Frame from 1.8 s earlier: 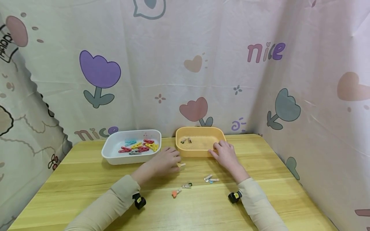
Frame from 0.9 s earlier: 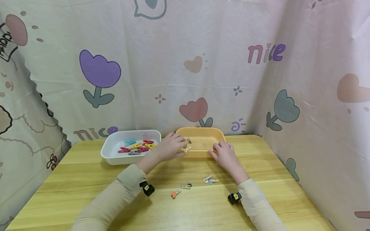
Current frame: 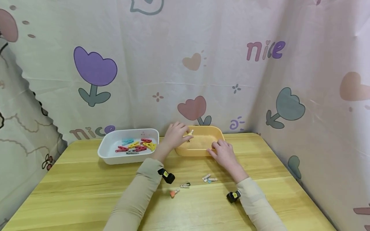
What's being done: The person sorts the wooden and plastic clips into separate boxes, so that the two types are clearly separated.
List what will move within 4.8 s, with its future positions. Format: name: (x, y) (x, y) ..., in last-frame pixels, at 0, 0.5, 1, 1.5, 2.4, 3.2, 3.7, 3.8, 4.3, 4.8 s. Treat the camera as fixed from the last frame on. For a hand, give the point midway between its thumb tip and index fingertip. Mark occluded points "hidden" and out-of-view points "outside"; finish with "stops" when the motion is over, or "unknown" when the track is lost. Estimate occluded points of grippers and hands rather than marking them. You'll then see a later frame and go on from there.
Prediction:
wooden clip with yellow decoration: (190, 133) (193, 130) (194, 129) (193, 133) (190, 141) stops
left hand: (186, 136) (191, 133) (192, 133) (190, 131) (188, 131) (182, 140) (177, 149) (177, 151) (174, 165) (171, 183)

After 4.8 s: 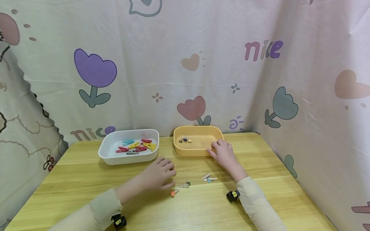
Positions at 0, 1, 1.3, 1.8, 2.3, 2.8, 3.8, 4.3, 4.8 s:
wooden clip with orange decoration: (174, 193) (174, 192) (175, 192) (177, 190) (180, 182) (178, 167) (184, 149) (187, 139) (189, 133)
left hand: (170, 182) (169, 197) (169, 198) (172, 194) (176, 186) (174, 173) (180, 152) (182, 143) (185, 136)

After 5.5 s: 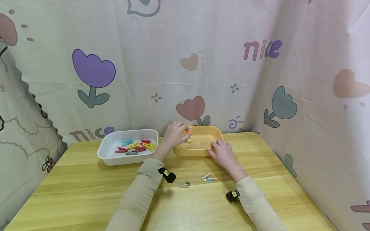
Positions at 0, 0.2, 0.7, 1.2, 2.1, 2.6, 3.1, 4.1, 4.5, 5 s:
wooden clip with orange decoration: (189, 130) (190, 131) (192, 131) (192, 130) (194, 143) stops
left hand: (186, 134) (187, 134) (189, 134) (190, 133) (188, 133) (187, 139) (186, 145) (181, 167) (180, 180) (178, 188)

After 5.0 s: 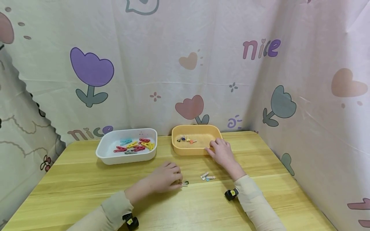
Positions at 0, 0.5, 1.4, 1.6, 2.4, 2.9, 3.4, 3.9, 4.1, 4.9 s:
wooden clip with dark green decoration: (184, 184) (184, 184) (185, 183) (184, 180) (182, 161) (182, 155) (184, 147) (187, 139) (188, 138) (191, 130)
left hand: (177, 187) (177, 188) (176, 185) (176, 182) (174, 164) (174, 157) (176, 149) (179, 143) (180, 141) (185, 133)

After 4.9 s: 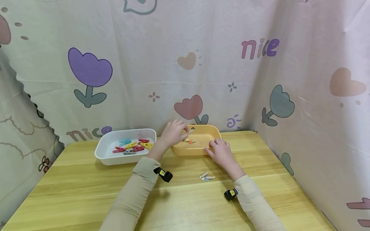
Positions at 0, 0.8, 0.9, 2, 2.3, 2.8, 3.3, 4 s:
left hand: (184, 133) (190, 128) (190, 128) (189, 128) (188, 127) (186, 128) (185, 131) (189, 141)

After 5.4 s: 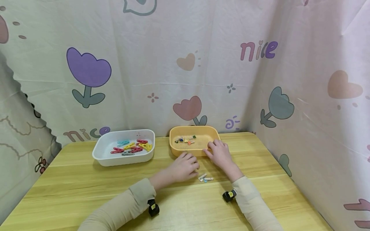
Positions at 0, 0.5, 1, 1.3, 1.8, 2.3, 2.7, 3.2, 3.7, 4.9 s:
wooden clip with white decoration: (202, 177) (202, 177) (203, 176) (205, 177) (200, 175) (194, 166) (190, 158) (187, 150) (187, 144) (184, 139)
left hand: (195, 174) (198, 180) (199, 181) (198, 180) (194, 175) (188, 167) (184, 159) (181, 152) (180, 145) (177, 140)

